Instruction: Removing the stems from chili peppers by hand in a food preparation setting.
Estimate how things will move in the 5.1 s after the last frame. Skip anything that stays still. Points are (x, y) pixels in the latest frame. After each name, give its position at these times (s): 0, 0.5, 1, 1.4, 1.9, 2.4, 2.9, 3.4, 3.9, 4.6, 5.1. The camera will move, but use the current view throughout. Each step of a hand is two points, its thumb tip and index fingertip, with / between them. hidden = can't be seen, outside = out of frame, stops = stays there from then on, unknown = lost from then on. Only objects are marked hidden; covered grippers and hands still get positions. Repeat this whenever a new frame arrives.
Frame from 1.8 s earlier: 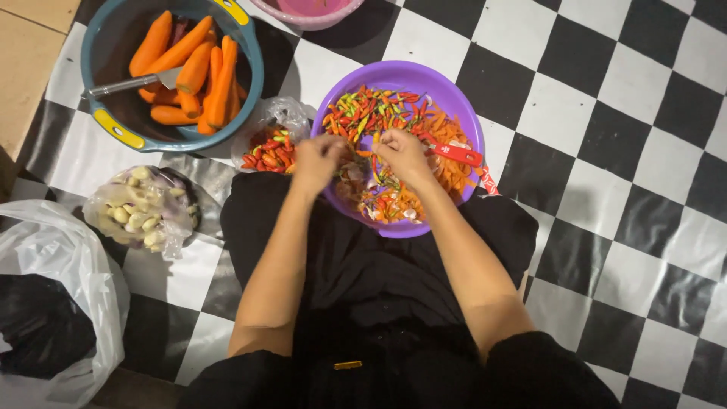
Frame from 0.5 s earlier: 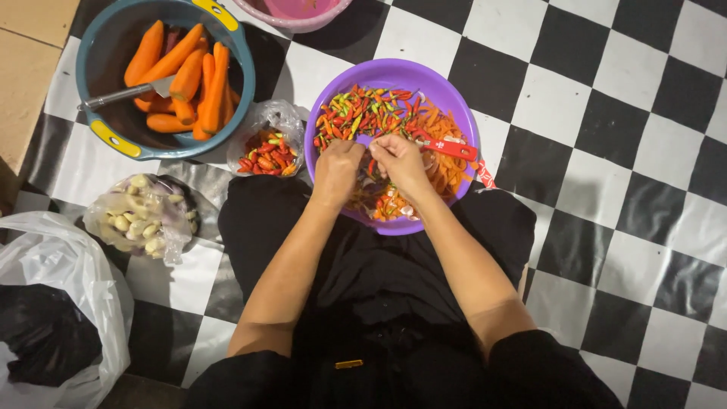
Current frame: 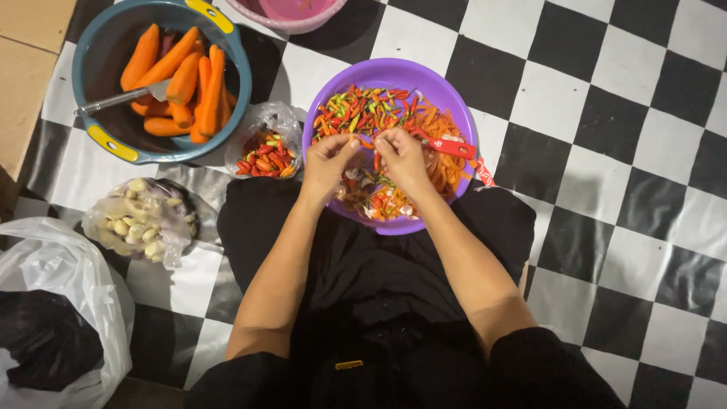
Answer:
small red chili pepper: hidden hidden hidden (386, 151) (359, 150) (329, 152) hidden hidden hidden hidden hidden
handful of chili peppers: hidden hidden hidden hidden hidden hidden hidden (386, 89) (388, 162) (381, 166) (387, 162)
left hand: (355, 144)/(355, 138) (360, 148)/(360, 139) (338, 150)/(335, 147) (360, 163)/(361, 157) (362, 153)/(359, 148) (331, 160)/(326, 154) (274, 147)/(266, 156) (321, 129)/(313, 125) (365, 144)/(369, 134) (373, 147)/(373, 137) (372, 152)/(379, 129)
right hand: (380, 139)/(378, 139) (379, 142)/(383, 145) (380, 138)/(380, 135) (392, 132)/(391, 132) (371, 140)/(369, 143) (391, 139)/(391, 146) (366, 131)/(350, 87) (377, 103)/(374, 82) (405, 134)/(382, 129) (382, 143)/(375, 138) (376, 155)/(379, 148)

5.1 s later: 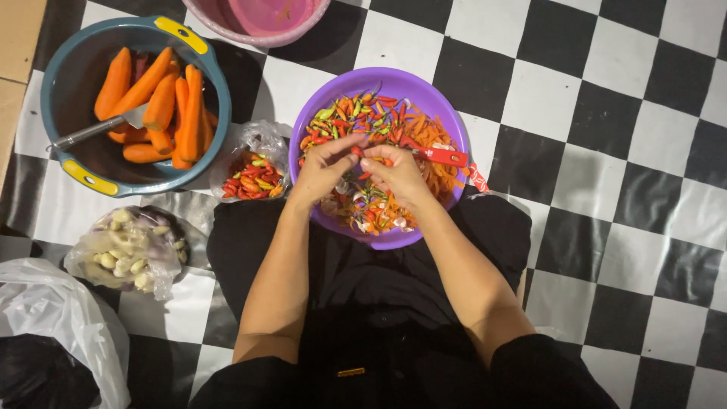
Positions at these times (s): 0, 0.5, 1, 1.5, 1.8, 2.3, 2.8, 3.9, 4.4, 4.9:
handful of chili peppers: (375, 168) (373, 169) (371, 171) (381, 167) (386, 173) (397, 178) (391, 164) (381, 157) (388, 178) (385, 180)
red chili pepper: hidden hidden hidden (363, 157) (367, 153) (370, 162) (329, 154) hidden hidden hidden
left hand: (358, 160)/(364, 136) (354, 169)/(360, 164) (290, 168)/(291, 166) (344, 159)/(342, 144) (363, 164)/(363, 155) (364, 166)/(369, 157) (322, 157)/(326, 143) (356, 167)/(361, 152) (340, 168)/(349, 156) (357, 167)/(357, 158)
right hand: (363, 161)/(365, 154) (360, 164)/(359, 156) (362, 147)/(356, 144) (372, 146)/(371, 137) (373, 147)/(373, 138) (378, 151)/(380, 156) (377, 166)/(379, 157) (359, 156)/(359, 148) (394, 129)/(359, 154) (370, 143)/(360, 154)

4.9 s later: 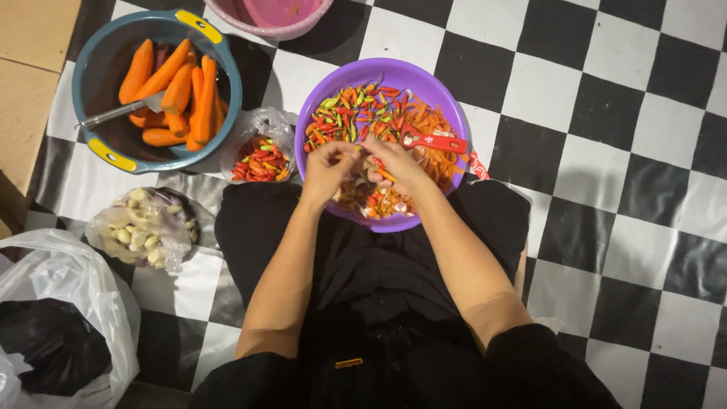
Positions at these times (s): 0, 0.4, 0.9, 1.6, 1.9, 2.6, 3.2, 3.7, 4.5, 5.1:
left hand: (357, 158)/(357, 150) (336, 142)/(340, 139) (336, 140)/(344, 150) (340, 140)/(344, 144) (332, 139)/(337, 150) (260, 153)/(252, 150) (323, 150)/(324, 147) (352, 165)/(349, 152) (312, 159)/(316, 157) (360, 161)/(356, 141)
right hand: (369, 135)/(361, 147) (371, 144)/(370, 142) (403, 120)/(359, 142) (352, 163)/(354, 159) (353, 158)/(354, 160) (356, 152)/(350, 143) (366, 159)/(362, 156) (349, 148)/(348, 145) (383, 129)/(385, 128) (391, 116)/(355, 131)

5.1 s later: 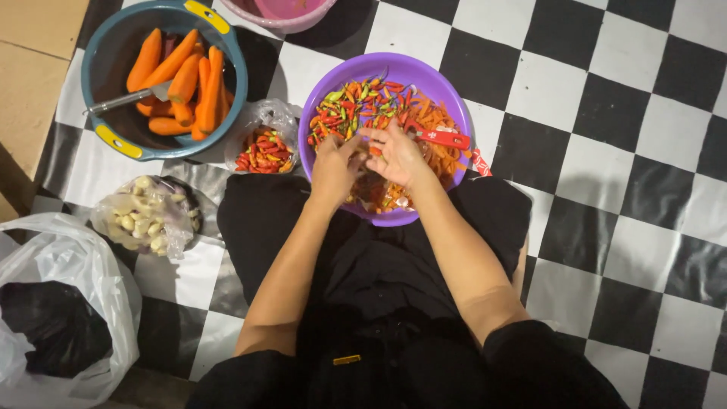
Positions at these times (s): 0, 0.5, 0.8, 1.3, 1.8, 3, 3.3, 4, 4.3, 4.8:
red-orange chili pepper: (374, 150) (361, 144) (358, 143) hidden hidden hidden hidden hidden hidden hidden
left hand: (364, 159)/(360, 140) (362, 154)/(360, 145) (354, 151)/(354, 145) (274, 153)/(267, 148) (348, 155)/(348, 148) (304, 154)/(309, 146) (359, 153)/(358, 139) (361, 154)/(361, 142) (283, 153)/(275, 146) (366, 159)/(366, 155)
right hand: (396, 114)/(360, 129) (385, 115)/(358, 133) (363, 137)/(363, 140) (357, 158)/(354, 150) (346, 161)/(345, 152) (346, 142)/(349, 132) (363, 146)/(366, 138) (387, 136)/(379, 141) (387, 137)/(383, 146) (375, 163)/(374, 172)

